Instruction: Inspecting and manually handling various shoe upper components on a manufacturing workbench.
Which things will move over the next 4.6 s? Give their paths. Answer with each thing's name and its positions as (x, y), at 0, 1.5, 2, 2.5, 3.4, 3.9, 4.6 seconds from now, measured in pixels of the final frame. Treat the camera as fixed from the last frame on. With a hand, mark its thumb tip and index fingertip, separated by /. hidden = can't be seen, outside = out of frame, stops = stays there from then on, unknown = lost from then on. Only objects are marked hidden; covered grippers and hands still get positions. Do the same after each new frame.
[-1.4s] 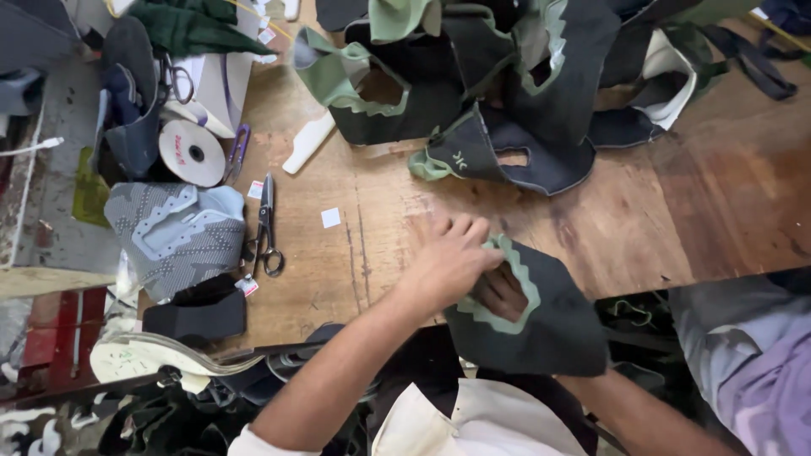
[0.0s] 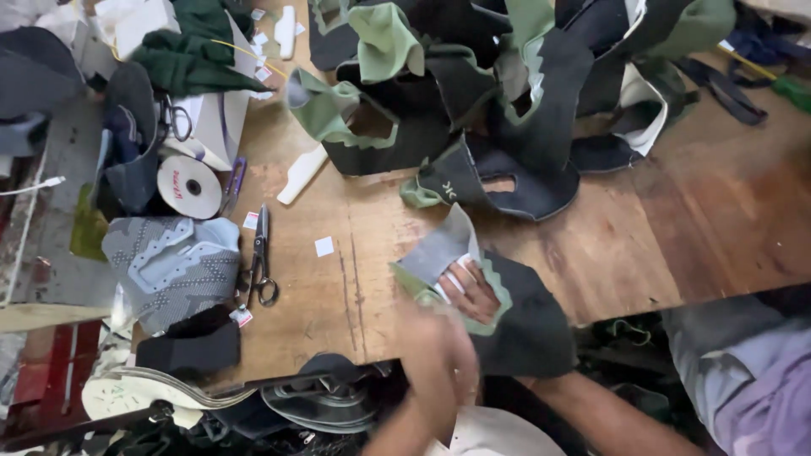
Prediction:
black shoe upper with green trim: (507, 304) (412, 201) (393, 224) (408, 244) (403, 235) (420, 281) (414, 249)
left hand: (484, 345)/(485, 312) (419, 234)/(420, 225) (389, 232)/(391, 238) (437, 266)/(422, 260) (412, 240)/(408, 243) (424, 276)/(427, 263) (423, 312)/(424, 305)
right hand: (469, 269)/(469, 245) (420, 292)/(426, 270) (411, 293)/(410, 261) (419, 303)/(427, 282) (421, 300)/(423, 283) (410, 323)/(415, 276) (414, 236)/(437, 234)

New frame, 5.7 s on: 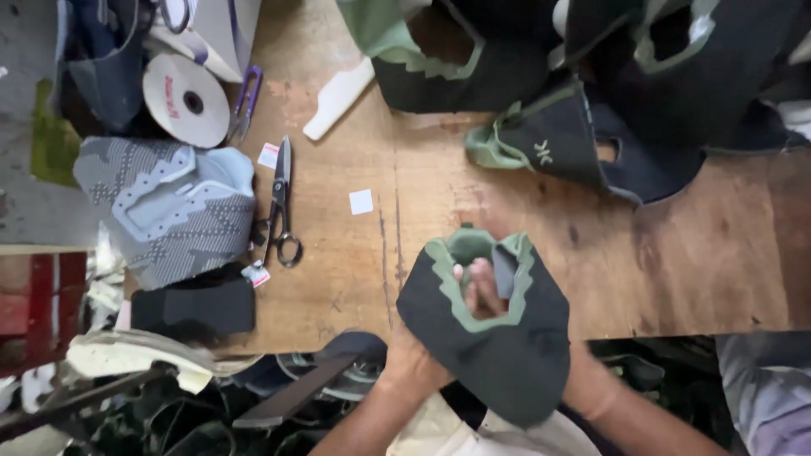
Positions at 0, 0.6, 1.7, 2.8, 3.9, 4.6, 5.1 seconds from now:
black shoe upper with green trim: (488, 323) (496, 308) (495, 253) (509, 245) (495, 219) (527, 240) (531, 274)
left hand: (484, 338)/(487, 284) (529, 300)/(510, 259) (491, 237)/(474, 219) (481, 234)/(478, 214) (482, 282)/(484, 251) (521, 337)/(516, 280) (546, 363)/(524, 308)
right hand: (476, 331)/(457, 290) (578, 334)/(620, 300) (513, 309)/(498, 277) (510, 300)/(490, 268) (518, 238)/(494, 225) (520, 271)/(511, 253) (504, 341)/(493, 283)

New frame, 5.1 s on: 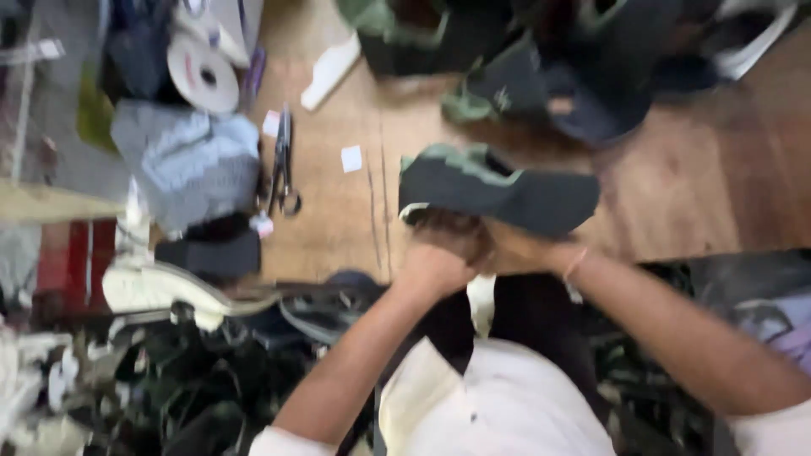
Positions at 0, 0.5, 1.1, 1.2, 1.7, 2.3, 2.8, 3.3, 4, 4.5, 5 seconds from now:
black shoe upper with green trim: (492, 194) (446, 178) (429, 184) (458, 175) (517, 175) (527, 139) (453, 153) (465, 150) (472, 164) (460, 177) (443, 178)
left hand: (501, 259)/(483, 217) (398, 201)/(399, 170) (396, 215)/(392, 195) (430, 224)/(410, 196) (475, 222)/(460, 196) (565, 185)/(565, 176) (462, 166)/(467, 154) (479, 163)/(484, 161) (492, 199)/(499, 167) (473, 192)/(482, 162) (460, 176)/(464, 160)
right hand: (474, 261)/(465, 213) (444, 220)/(455, 191) (416, 240)/(428, 203) (459, 233)/(456, 181) (482, 231)/(481, 194) (504, 174)/(500, 170) (499, 195)/(501, 167) (510, 181)/(517, 174) (510, 195)/(505, 193) (501, 223)/(503, 212) (481, 213)/(482, 189)

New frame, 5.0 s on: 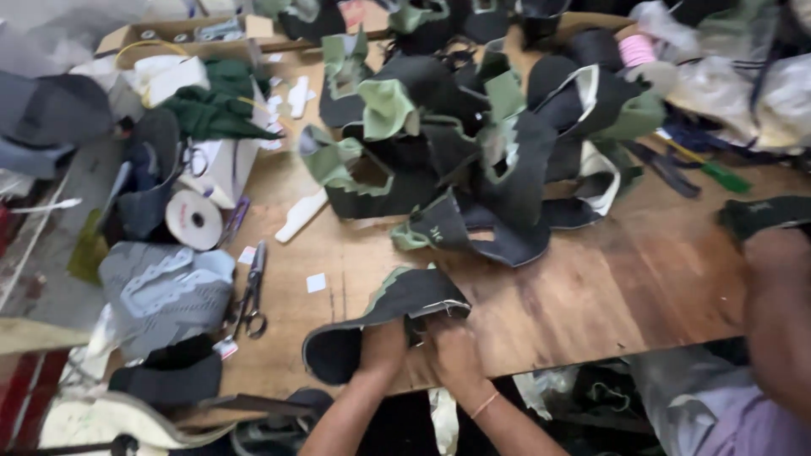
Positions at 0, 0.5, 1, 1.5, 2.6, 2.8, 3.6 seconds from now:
black shoe upper with green trim: (387, 310) (356, 308) (381, 313) (426, 318) (397, 324) (441, 315) (422, 310)
left hand: (401, 308)/(404, 294) (402, 335)/(395, 313) (431, 371)/(420, 349) (396, 326)/(403, 291) (394, 316)/(409, 288) (421, 319)/(433, 291) (428, 369)/(417, 372)
right hand: (422, 340)/(422, 318) (416, 371)/(409, 339) (429, 310)/(418, 299) (419, 380)/(424, 338) (481, 412)/(465, 397) (424, 388)/(422, 343) (428, 379)/(425, 351)

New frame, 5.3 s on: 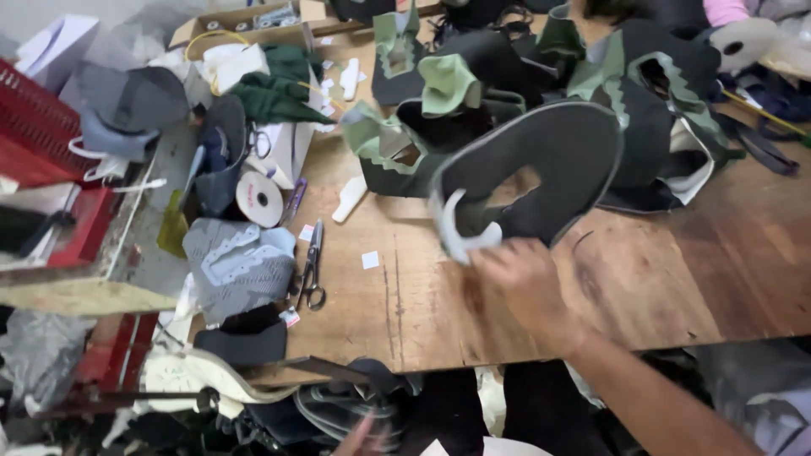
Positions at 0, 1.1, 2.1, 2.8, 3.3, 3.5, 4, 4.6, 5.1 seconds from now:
black shoe upper with green trim and logo: (526, 177) (559, 361) (530, 317) (466, 249) (496, 279) (473, 263) (461, 258) (470, 272) (477, 268)
right hand: (493, 269)/(482, 253) (499, 320)/(501, 291) (490, 318)/(491, 286) (487, 324)/(492, 290) (481, 327)/(482, 301) (481, 323)/(487, 293) (480, 325)/(495, 307) (478, 322)/(490, 296) (483, 351)/(495, 310)

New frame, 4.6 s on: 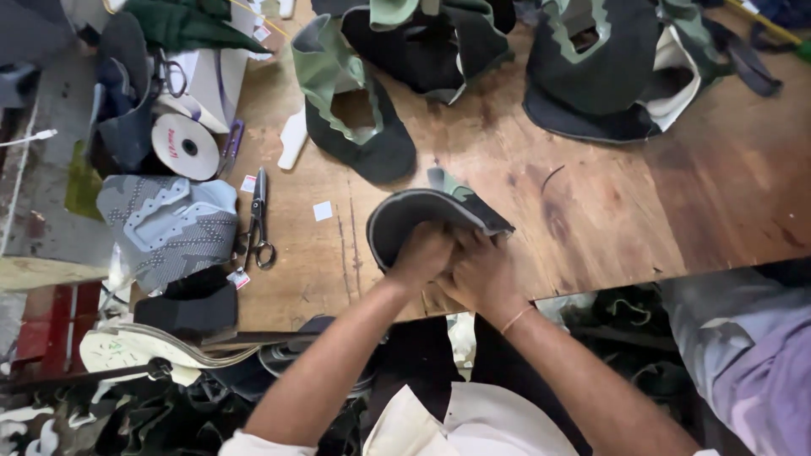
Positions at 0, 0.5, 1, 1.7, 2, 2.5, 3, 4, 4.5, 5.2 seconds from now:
black shoe upper with green trim and logo: (428, 218) (436, 214) (438, 216) (433, 203) (470, 269) (454, 284) (424, 272) (450, 223) (447, 196) (443, 204)
left hand: (449, 236)/(448, 236) (461, 229)/(456, 231) (437, 225)/(447, 218) (441, 276)/(443, 262) (457, 281)/(460, 239) (451, 288)/(444, 257) (424, 282)/(425, 249) (471, 222)/(455, 204) (450, 206)/(445, 207) (432, 204)/(426, 190)
right hand: (438, 272)/(450, 243) (443, 302)/(455, 259) (430, 264)/(441, 220) (440, 224)/(455, 202) (509, 278)/(517, 263) (405, 331)/(409, 307) (363, 260)/(365, 230) (531, 252)/(531, 245) (453, 236)/(455, 203) (443, 228)/(452, 219)

